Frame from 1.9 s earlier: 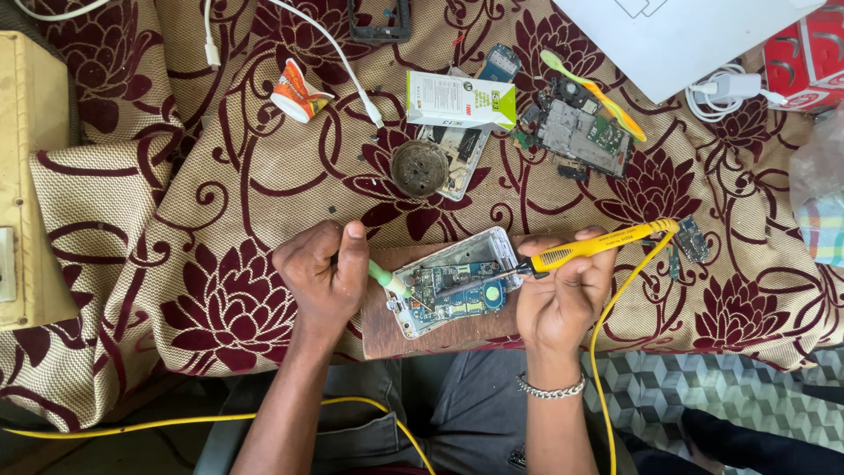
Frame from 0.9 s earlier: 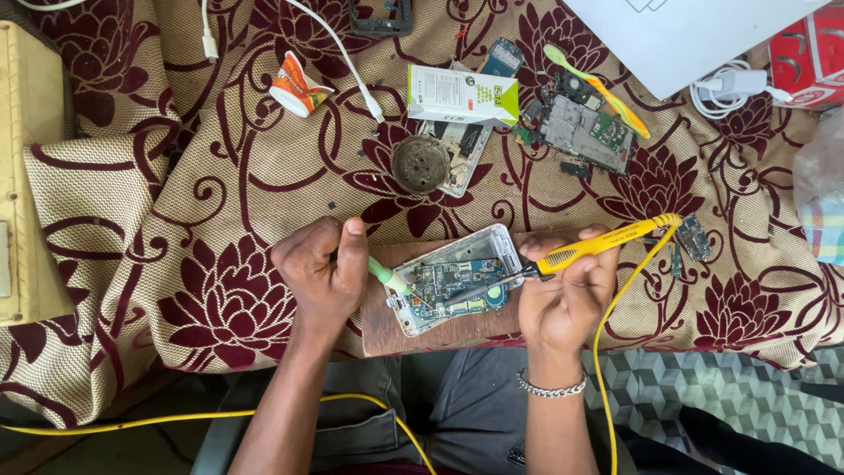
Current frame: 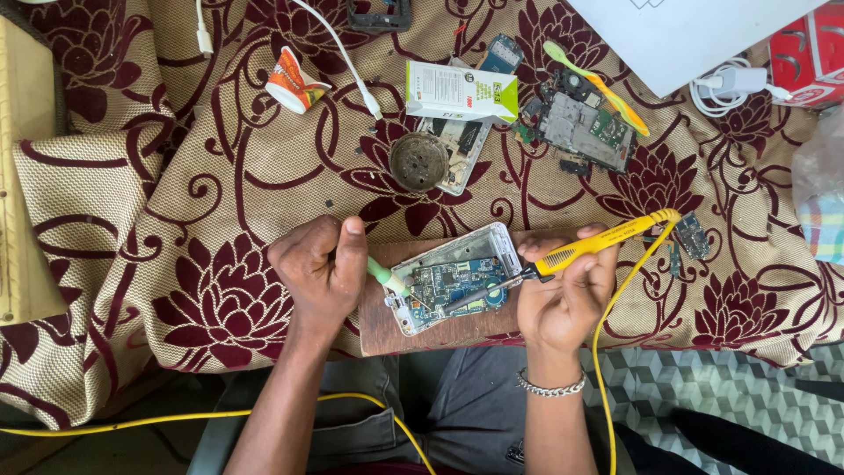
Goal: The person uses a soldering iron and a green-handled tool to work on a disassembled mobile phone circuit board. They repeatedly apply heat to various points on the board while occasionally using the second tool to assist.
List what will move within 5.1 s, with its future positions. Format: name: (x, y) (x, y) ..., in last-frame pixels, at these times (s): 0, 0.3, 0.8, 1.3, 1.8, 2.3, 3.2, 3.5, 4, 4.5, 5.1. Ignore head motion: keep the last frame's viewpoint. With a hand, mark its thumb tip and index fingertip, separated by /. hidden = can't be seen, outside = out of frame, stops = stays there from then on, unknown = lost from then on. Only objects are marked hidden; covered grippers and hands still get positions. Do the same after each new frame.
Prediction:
green-handled screwdriver: (385, 277) (387, 275) (388, 276) (386, 275) (388, 276) (386, 275) (384, 259) stops

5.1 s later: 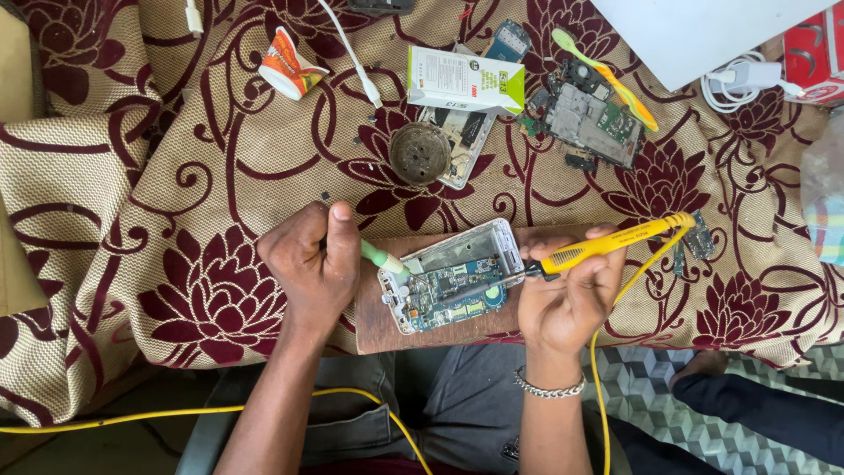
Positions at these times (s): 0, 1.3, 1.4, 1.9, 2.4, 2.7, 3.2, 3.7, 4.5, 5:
yellow soldering iron: (578, 252) (583, 254) (583, 255) (584, 253) (584, 256) (584, 257) (583, 256) (583, 261) (585, 275) (580, 270)
right hand: (605, 261)/(590, 238) (607, 262)/(598, 239) (607, 263)/(598, 240) (606, 261)/(600, 238) (611, 265)/(599, 242) (608, 266)/(598, 241) (600, 265)/(600, 241) (603, 274)/(598, 247) (572, 295)/(590, 263) (566, 289)/(588, 258)

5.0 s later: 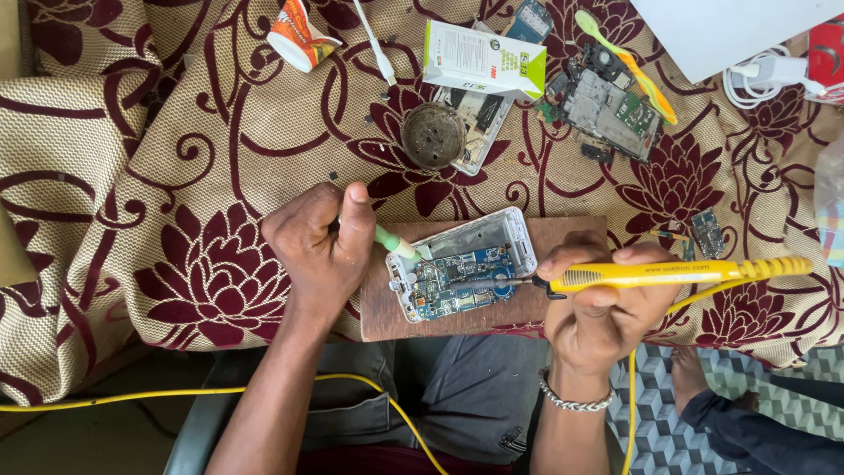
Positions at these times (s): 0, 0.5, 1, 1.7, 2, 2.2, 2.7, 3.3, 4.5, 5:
green-handled screwdriver: (393, 243) (393, 243) (396, 242) (382, 231) (370, 214) (360, 208) (347, 202) (319, 205) stops
left hand: (360, 184)/(337, 236) (360, 184)/(336, 242) (362, 185)/(342, 238) (334, 180)/(325, 236) (329, 174)/(325, 221) (326, 171)/(324, 206) (341, 162)/(332, 182) (454, 286)/(431, 213) (431, 329)/(428, 266) (431, 329)/(428, 266)
right hand: (599, 296)/(621, 263) (601, 286)/(617, 285) (636, 276)/(646, 253) (640, 285)/(637, 255) (637, 283)/(638, 256) (637, 283)/(638, 254) (625, 283)/(633, 255) (614, 278)/(629, 253) (613, 285)/(625, 260) (624, 284)/(622, 261)

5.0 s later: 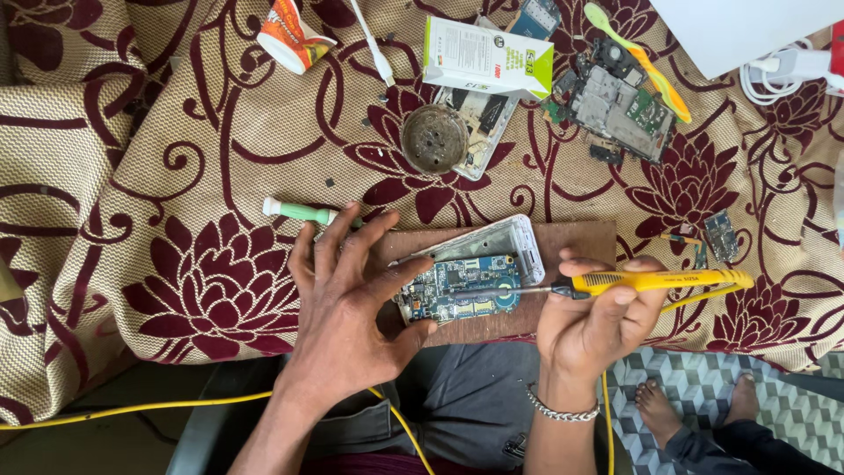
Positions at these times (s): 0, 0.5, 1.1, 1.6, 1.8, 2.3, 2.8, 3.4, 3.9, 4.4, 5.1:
yellow soldering iron: (616, 282) (622, 276) (607, 157) (603, 168) (576, 205) (549, 221) (650, 237) (632, 252) (619, 259) (619, 255) (614, 250)
round rusty metal tin: (434, 139) (434, 139) (434, 139) (434, 131) (448, 132) (453, 126) stops
right hand: (630, 294)/(627, 268) (636, 288)/(640, 262) (592, 161)/(617, 137) (583, 170)/(612, 146) (541, 197)/(578, 176) (514, 212)/(548, 191) (690, 246)/(673, 224) (657, 234)/(650, 233) (639, 248)/(640, 229) (639, 249)/(645, 227) (623, 246)/(636, 229)

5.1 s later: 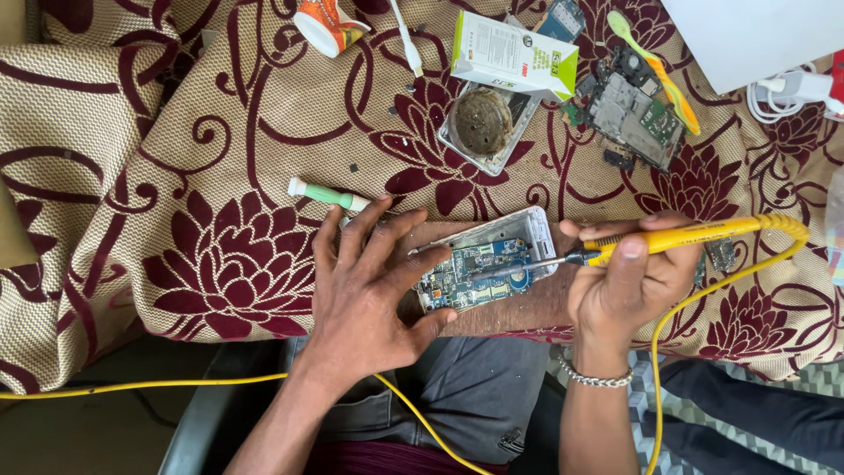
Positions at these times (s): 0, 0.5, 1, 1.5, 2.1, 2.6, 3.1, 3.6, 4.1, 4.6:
yellow soldering iron: (626, 247) (629, 243) (622, 231) (624, 236) (629, 247) (630, 267) (628, 260) stops
right hand: (637, 241)/(645, 228) (632, 249)/(644, 228) (639, 241)/(636, 216) (642, 246)/(640, 224) (634, 255)/(640, 235) (626, 245)/(652, 251) (639, 246)/(647, 240) (645, 260)/(633, 241) (632, 267)/(636, 245) (633, 272)/(634, 248)

